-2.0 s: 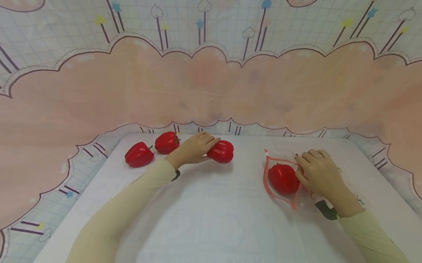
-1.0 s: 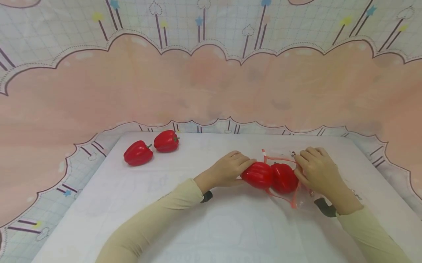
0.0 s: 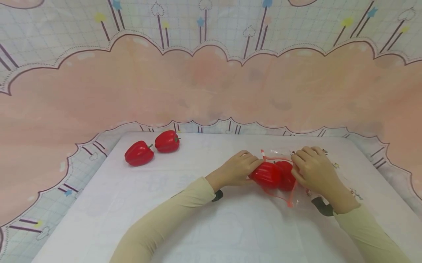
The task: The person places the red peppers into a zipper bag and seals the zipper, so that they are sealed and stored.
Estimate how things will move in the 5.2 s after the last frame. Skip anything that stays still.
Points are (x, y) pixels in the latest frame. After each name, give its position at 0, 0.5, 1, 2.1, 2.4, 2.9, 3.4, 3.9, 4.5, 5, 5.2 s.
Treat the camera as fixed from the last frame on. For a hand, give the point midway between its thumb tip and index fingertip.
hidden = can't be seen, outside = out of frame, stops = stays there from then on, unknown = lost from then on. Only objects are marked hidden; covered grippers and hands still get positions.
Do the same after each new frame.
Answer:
red bell pepper: (266, 175) (270, 177) (276, 170) (279, 172) stops
left hand: (256, 172) (261, 173) (262, 166) (264, 168) (265, 167) (261, 165) (255, 162) (234, 156) (199, 141) (175, 137) (169, 137)

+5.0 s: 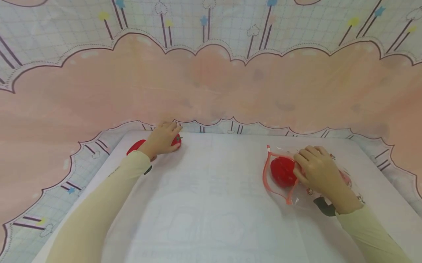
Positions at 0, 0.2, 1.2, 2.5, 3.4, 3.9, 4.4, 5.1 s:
red bell pepper: (169, 141) (169, 141) (169, 141) (173, 142) (187, 146) (211, 156) (233, 167) (252, 176)
left hand: (177, 136) (171, 136) (160, 140) (164, 142) (177, 147) (201, 153) (221, 162) (241, 174)

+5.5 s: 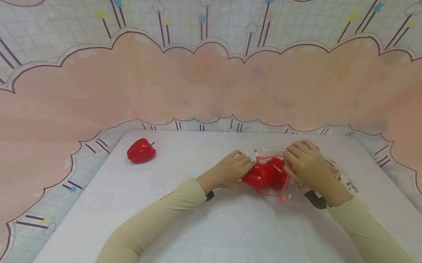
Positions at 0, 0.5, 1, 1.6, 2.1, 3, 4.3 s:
red bell pepper: (278, 173) (284, 170) hidden hidden hidden hidden (295, 168)
red bell pepper: (258, 175) (266, 172) (270, 168) (274, 167) (275, 171) (274, 176) (275, 175)
left hand: (247, 173) (252, 167) (253, 165) (259, 165) (260, 170) (254, 174) (181, 143)

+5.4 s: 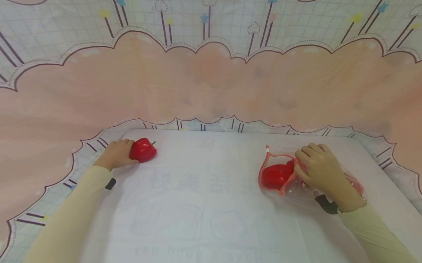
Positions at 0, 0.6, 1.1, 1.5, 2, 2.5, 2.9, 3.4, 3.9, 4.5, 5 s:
red bell pepper: (276, 176) (276, 176) (276, 176) (276, 176) (280, 178) (283, 178) (285, 177) (288, 174) (287, 178) (288, 182) (293, 183)
red bell pepper: (142, 150) (147, 150) (185, 148) (225, 161) (255, 175) (264, 183) (272, 183) (277, 183) (259, 177) (268, 179) (278, 180)
left hand: (132, 153) (136, 151) (175, 149) (216, 161) (245, 174) (254, 180) (262, 181) (265, 180) (249, 178) (257, 178) (264, 177)
right hand: (292, 160) (294, 161) (294, 160) (294, 162) (292, 166) (288, 167) (285, 165) (286, 161) stops

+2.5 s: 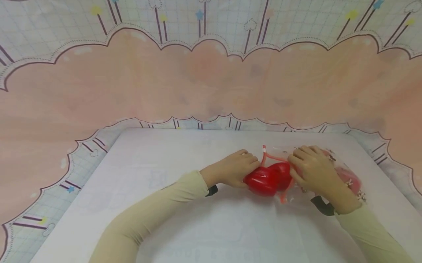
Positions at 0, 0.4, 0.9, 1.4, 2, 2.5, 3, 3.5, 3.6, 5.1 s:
clear zipper bag with orange seal: (309, 174) (309, 172) (304, 167) (304, 167) (304, 168) (303, 167) (303, 167) (302, 168) (302, 168) (300, 173)
red bell pepper: (280, 175) (283, 175) (285, 171) (284, 176) (285, 179) (290, 180) (291, 182) (292, 185) (292, 185) hidden
red bell pepper: (261, 181) (269, 181) (275, 181) (257, 175) (265, 177) (275, 178) (272, 170) (275, 170) (274, 170) (276, 162)
left hand: (251, 178) (259, 179) (262, 178) (247, 176) (254, 176) (261, 175) (260, 170) (260, 171) (260, 171) (246, 159)
right hand: (285, 165) (282, 163) (283, 159) (287, 157) (286, 157) (285, 159) (285, 158) (284, 160) (284, 161) (266, 183)

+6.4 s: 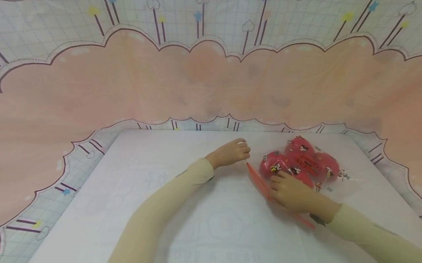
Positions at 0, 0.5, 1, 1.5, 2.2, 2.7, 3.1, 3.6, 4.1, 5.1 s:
clear zipper bag with orange seal: (298, 175) (297, 177) (299, 179) (299, 180) (296, 178) (296, 178) (296, 176) (294, 172) (294, 172) (289, 164)
red bell pepper: (298, 180) (290, 188) (292, 190) (288, 191) (285, 191) (285, 192) (283, 190) (281, 185) hidden hidden
red bell pepper: (274, 166) (276, 163) hidden hidden hidden hidden hidden hidden hidden (267, 148)
left hand: (241, 155) (244, 152) (248, 151) (253, 152) (253, 154) (253, 156) (247, 151) (242, 146) (247, 147) (239, 135)
right hand: (267, 198) (274, 176) (263, 167) (257, 160) (259, 160) (260, 162) (260, 162) (260, 161) (256, 161) (255, 165)

